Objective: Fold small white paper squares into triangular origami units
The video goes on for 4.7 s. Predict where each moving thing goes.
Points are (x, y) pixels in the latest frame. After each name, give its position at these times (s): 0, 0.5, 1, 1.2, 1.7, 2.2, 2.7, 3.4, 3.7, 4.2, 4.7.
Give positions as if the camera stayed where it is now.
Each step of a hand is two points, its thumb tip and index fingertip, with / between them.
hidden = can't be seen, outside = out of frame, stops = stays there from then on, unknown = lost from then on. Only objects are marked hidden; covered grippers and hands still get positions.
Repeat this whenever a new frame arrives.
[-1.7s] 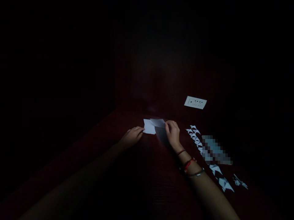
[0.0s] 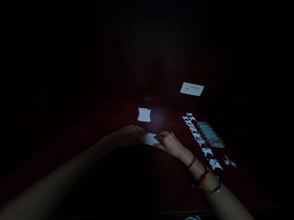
white paper sheet: (149, 139) (150, 136) (152, 134) (153, 141) (159, 144) (160, 146) (161, 147) stops
left hand: (144, 143)/(149, 136) (143, 136)/(151, 134) (143, 126)/(144, 116) (145, 129)/(146, 119) (148, 137)/(150, 130) (147, 143)/(152, 139) (146, 142)/(151, 137) (146, 139)/(152, 136) (145, 139)/(152, 140) (147, 140)/(148, 140) (146, 140)/(150, 138)
right hand: (154, 146)/(154, 138) (156, 141)/(156, 141) (160, 134)/(157, 133) (157, 137)/(156, 130) (163, 138)/(159, 136) (163, 138)/(157, 135) (163, 141)/(155, 140) (163, 141)/(153, 141) (163, 141)/(154, 143) stops

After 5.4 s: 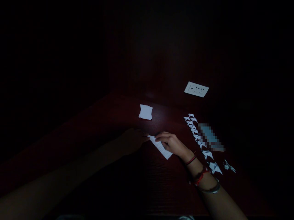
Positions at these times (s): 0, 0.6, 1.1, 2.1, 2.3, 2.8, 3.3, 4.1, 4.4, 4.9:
white paper sheet: (161, 149) (161, 148) (162, 148) (162, 152) (162, 152) (162, 151) (166, 154) stops
left hand: (141, 143)/(150, 139) (143, 138)/(150, 136) (141, 141)/(151, 136) (140, 139)/(149, 135) (140, 139)/(149, 135) (140, 139)/(149, 135) (143, 140)/(154, 137) (144, 140)/(153, 137) (146, 140)/(153, 137) (146, 140)/(153, 137)
right hand: (163, 142)/(154, 143) (163, 142)/(155, 144) (163, 142)/(155, 144) (162, 142)/(151, 138) (162, 144)/(150, 137) (162, 143)/(152, 137) (165, 143)/(155, 140) (173, 144)/(168, 146) (173, 140)/(169, 142) (167, 142)/(159, 142)

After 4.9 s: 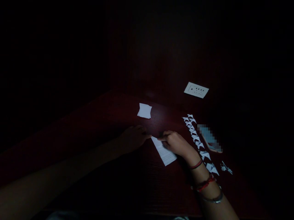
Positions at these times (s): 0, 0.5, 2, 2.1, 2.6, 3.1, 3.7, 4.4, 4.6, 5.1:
white paper sheet: (164, 152) (167, 152) (158, 152) (158, 154) (154, 141) (154, 148) (161, 145) (159, 139) (160, 138) (156, 141)
left hand: (144, 139)/(151, 136) (144, 138)/(151, 136) (152, 136)/(153, 138) (152, 136)/(152, 139) (145, 129)/(146, 132) (148, 133)/(149, 134) (142, 126)/(142, 128) (149, 139)/(151, 137) (149, 141)/(151, 140) (150, 142)/(152, 140)
right hand: (165, 142)/(158, 141) (175, 145)/(169, 147) (157, 138)/(154, 138) (158, 138)/(155, 140) (169, 133)/(167, 135) (159, 136)/(157, 138) (164, 134)/(163, 136) (163, 136)/(162, 128) (169, 135)/(167, 124) (160, 137)/(157, 136)

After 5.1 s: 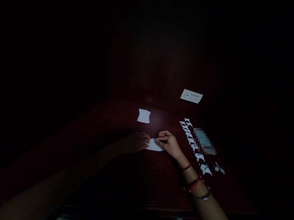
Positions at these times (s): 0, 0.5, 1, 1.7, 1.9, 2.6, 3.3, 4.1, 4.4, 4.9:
left hand: (149, 146)/(151, 145) (147, 146)/(150, 143) (147, 147)/(150, 143) (147, 147)/(154, 140) (148, 147)/(154, 141) (148, 147)/(154, 139) stops
right hand: (158, 142)/(155, 140) (158, 147)/(153, 142) (158, 150)/(152, 144) (156, 150)/(152, 145) (156, 151)/(151, 146) (155, 150)/(152, 148) (156, 149)/(153, 147) (157, 150)/(154, 148) stops

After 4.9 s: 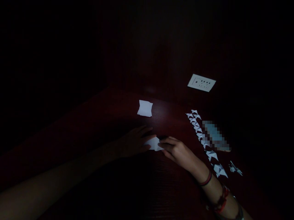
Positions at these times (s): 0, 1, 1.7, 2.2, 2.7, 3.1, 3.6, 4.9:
white paper sheet: (154, 144) (155, 144) (156, 145) (156, 144) (156, 140) (153, 152) (154, 154) (155, 155)
left hand: (149, 148)/(155, 136) (149, 147)/(155, 136) (149, 147)/(155, 136) (151, 150)/(154, 140) (150, 134)/(155, 134) (152, 147)/(156, 144) (155, 150)/(157, 146) (156, 146)/(157, 149)
right hand: (163, 151)/(157, 148) (158, 155)/(156, 140) (167, 161)/(170, 154) (168, 153)/(164, 141) (170, 139)/(166, 137) (165, 148)/(161, 144) (166, 149)/(162, 149) (168, 150)/(161, 152)

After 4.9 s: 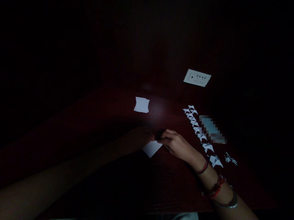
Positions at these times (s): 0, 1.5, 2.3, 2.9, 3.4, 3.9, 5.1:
white paper sheet: (152, 149) (152, 148) (151, 151) (151, 150) (157, 136) (157, 134) (158, 136)
left hand: (152, 140)/(154, 143) (145, 141)/(154, 143) (152, 141)/(151, 142) (152, 140)/(152, 141) (155, 134)/(156, 137) (150, 132)/(151, 134) (151, 134)/(154, 136)
right hand: (163, 142)/(157, 145) (175, 144)/(169, 147) (162, 143)/(160, 144) (162, 139)/(160, 142) (161, 138)/(159, 138) (166, 135)/(164, 131) (162, 139)/(161, 136)

